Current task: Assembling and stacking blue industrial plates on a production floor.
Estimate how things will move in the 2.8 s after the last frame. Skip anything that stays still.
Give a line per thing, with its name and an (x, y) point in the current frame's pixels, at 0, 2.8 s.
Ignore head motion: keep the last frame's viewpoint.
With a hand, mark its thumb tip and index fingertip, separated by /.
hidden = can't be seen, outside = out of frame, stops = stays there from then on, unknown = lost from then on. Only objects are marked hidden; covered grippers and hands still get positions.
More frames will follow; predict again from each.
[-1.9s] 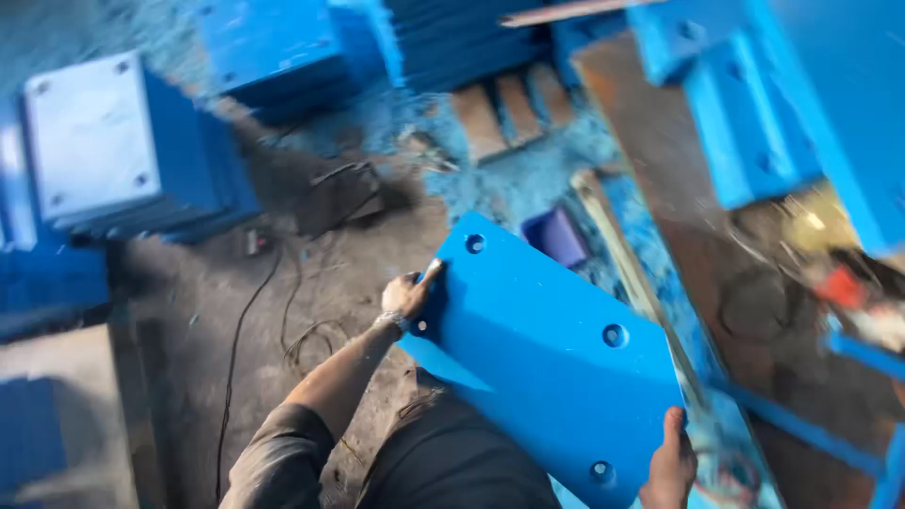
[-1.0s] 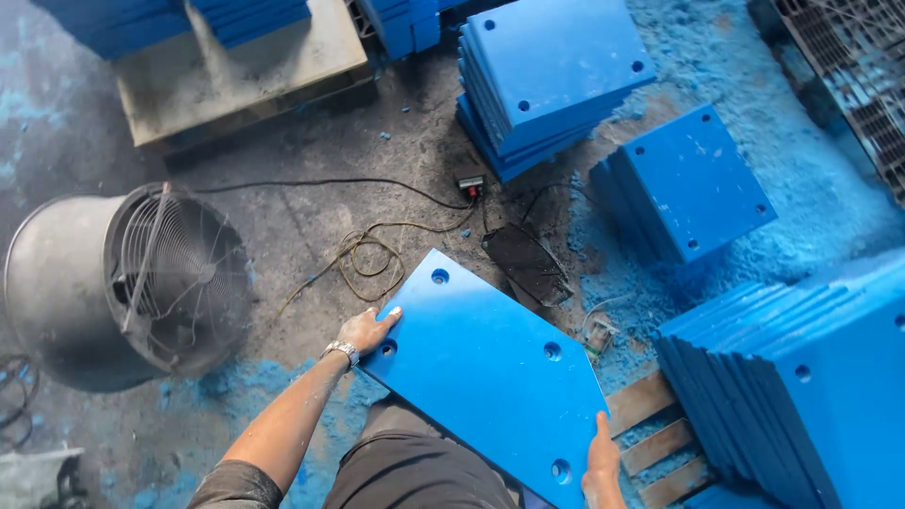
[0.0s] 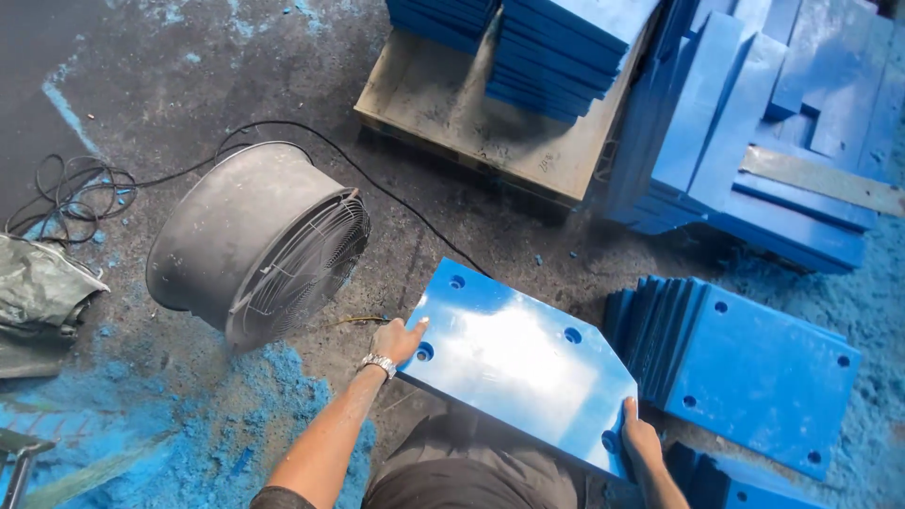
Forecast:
left hand: (426, 322)/(401, 335) outside
right hand: (629, 399)/(628, 426) (135, 350)/(149, 345)

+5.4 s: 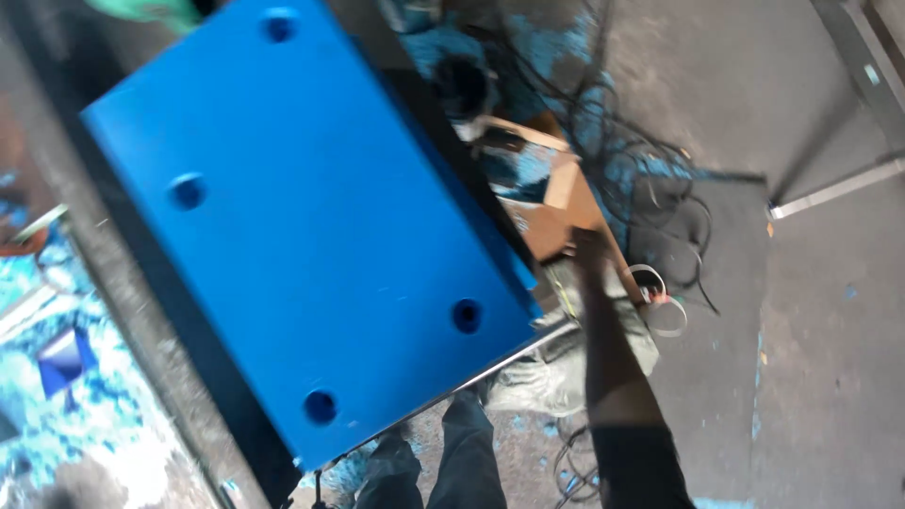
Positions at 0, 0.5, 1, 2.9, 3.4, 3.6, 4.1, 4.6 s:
thin metal hand tool: hidden (518, 328) outside hidden hidden hidden hidden hidden
right hand: (597, 232)/(578, 227) (553, 346)/(550, 334) outside outside outside outside outside outside

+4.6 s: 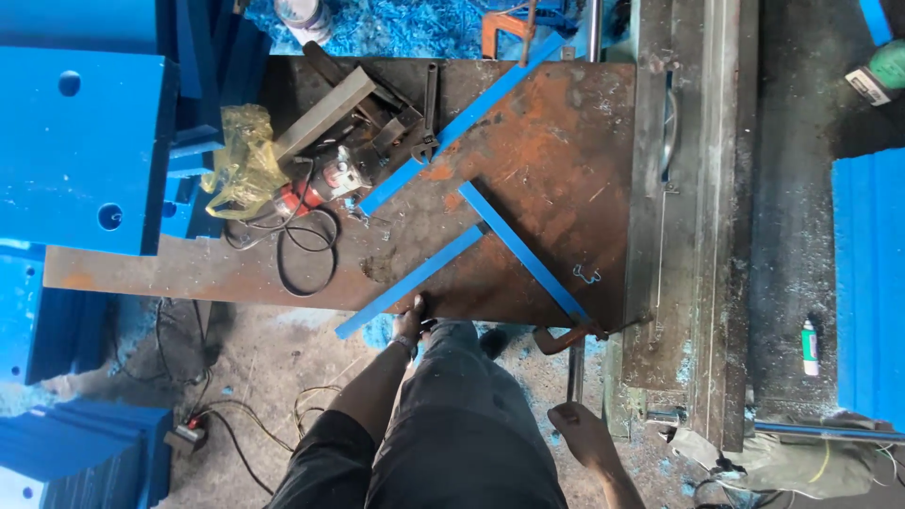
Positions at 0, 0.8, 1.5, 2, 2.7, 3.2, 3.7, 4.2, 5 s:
narrow blue plastic strip: (412, 280) (412, 280) (437, 330) (433, 331) (425, 341) (426, 342) (376, 305) (418, 300) (418, 300)
rusty metal sliding table: (368, 191) (402, 228) (406, 240) (403, 240) (398, 254) (392, 263) stops
left hand: (416, 295)/(426, 304) (443, 359)/(440, 357) (438, 357)/(430, 340) (437, 360)/(429, 302) (432, 369)/(434, 324) (424, 362)/(424, 320) (382, 309)/(376, 284) (639, 298)/(633, 283) (889, 322)/(857, 304)
right hand: (550, 412)/(556, 414) (563, 409)/(573, 428) (574, 415)/(558, 437) (567, 413)/(552, 439) (560, 430)/(544, 455) (559, 439)/(544, 459) (617, 477)/(624, 492) outside outside

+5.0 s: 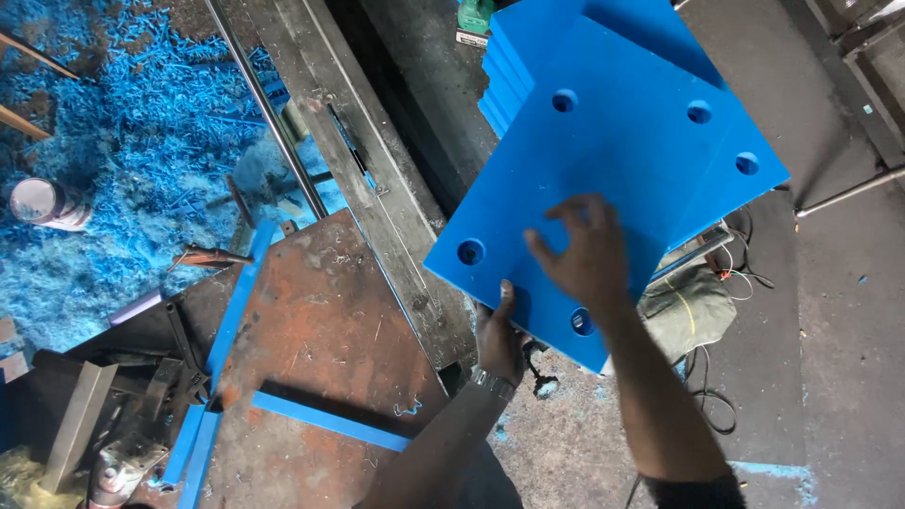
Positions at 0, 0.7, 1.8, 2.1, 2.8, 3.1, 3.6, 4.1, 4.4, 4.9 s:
rectangular blue plate with four holes: (587, 191) (474, 252) (361, 317) (360, 315) (365, 330) (366, 327) (371, 327) (369, 328) (378, 325) (359, 333)
left hand: (515, 292)/(512, 276) (304, 278)/(338, 303) (245, 279)/(253, 278) (245, 284)/(254, 281) (260, 290)/(253, 288) (261, 290)/(248, 289) (260, 290)/(248, 289) (259, 292)/(248, 291) (266, 292)/(250, 289) (269, 305)/(245, 292)
right hand: (530, 237)/(552, 218) (626, 230)/(662, 247) (471, 355)/(475, 368) (464, 354)/(465, 367) (462, 360)/(470, 372) (464, 360)/(475, 380) (471, 360)/(483, 381) (472, 360)/(488, 372) (484, 360)/(494, 375) (549, 422)/(540, 434)

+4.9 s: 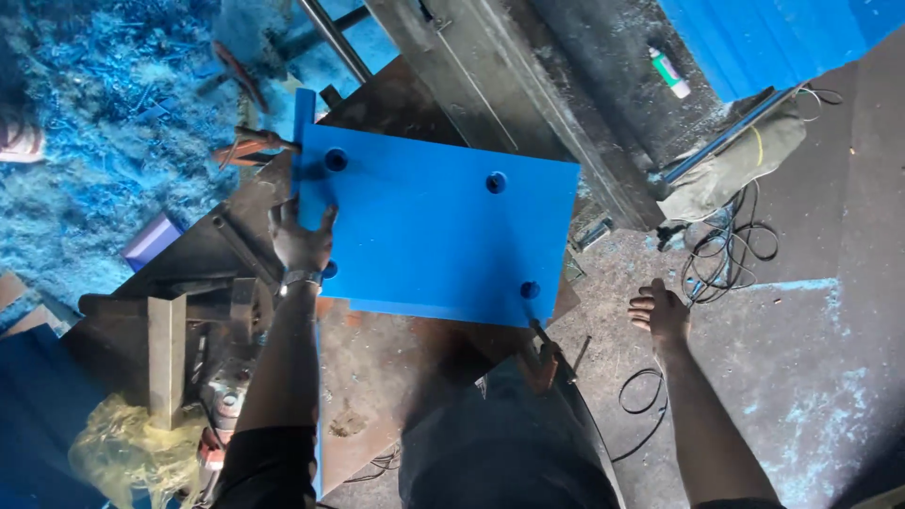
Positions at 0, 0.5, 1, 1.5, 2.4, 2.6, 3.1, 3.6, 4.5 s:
rectangular blue plate with four holes: (441, 223) (426, 226) (423, 225) (427, 226) (450, 220) stops
left hand: (332, 209)/(298, 198) (347, 231)/(297, 215) (337, 248)/(282, 242) (336, 248)/(282, 244) (325, 248)/(296, 241) (326, 248)/(297, 240) (324, 249)/(297, 246) (321, 247)/(294, 246) (330, 254)/(299, 251)
right hand: (657, 280)/(640, 292) (650, 234)/(666, 232) (573, 250)/(565, 240) (566, 238)/(561, 232) (552, 246)/(556, 249) (554, 250)/(558, 250) (548, 251)/(557, 241) (548, 258)/(555, 255) (546, 257)/(550, 245)

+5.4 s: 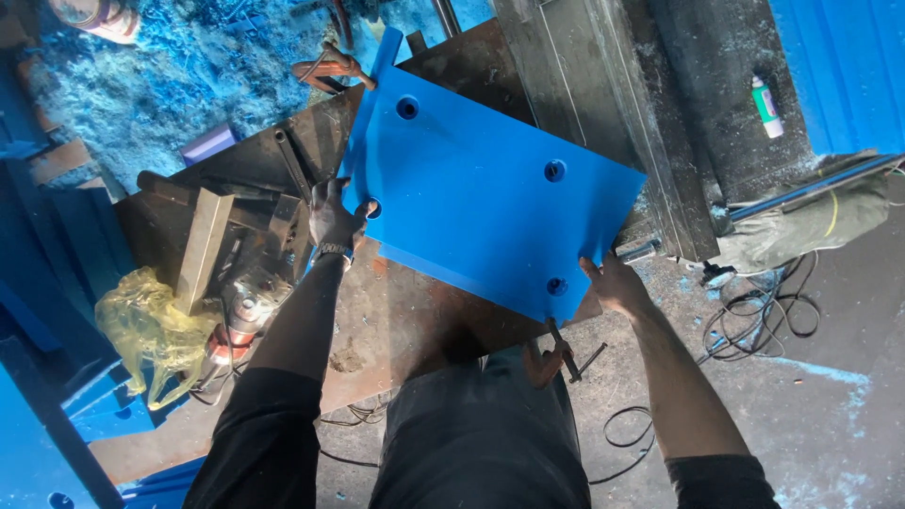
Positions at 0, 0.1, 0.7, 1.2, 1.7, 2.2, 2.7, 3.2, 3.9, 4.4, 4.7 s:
rectangular blue plate with four holes: (495, 195) (495, 191) (497, 180) (499, 185) (492, 184) (480, 180) (475, 174) (457, 176) (457, 176) (471, 174) (483, 165)
rusty metal sliding table: (290, 262) (290, 262) (290, 262) (290, 262) (290, 262) (290, 262) (290, 262) (290, 262) (290, 262) (290, 262) (276, 245)
long metal saw fence: (651, 85) (651, 85) (651, 85) (651, 85) (651, 85) (691, 131) (692, 111) (699, 104) (670, 112) (660, 106) (660, 106)
left hand: (377, 201)/(344, 180) (372, 205)/(344, 178) (367, 205)/(345, 182) (368, 204)/(346, 178) (364, 196)/(337, 169) (359, 187)/(335, 164) (356, 178)/(333, 155) (356, 179)/(334, 154) (356, 177)/(331, 155) stops
right hand: (583, 259)/(591, 254) (583, 261)/(592, 254) (587, 259)/(596, 259) (586, 259)/(604, 268) (573, 263)/(595, 279) (711, 257)/(695, 266) (760, 246)/(743, 257) (770, 233)/(767, 259) (784, 249)/(775, 276) (682, 284)/(682, 300) (578, 235)/(589, 244)

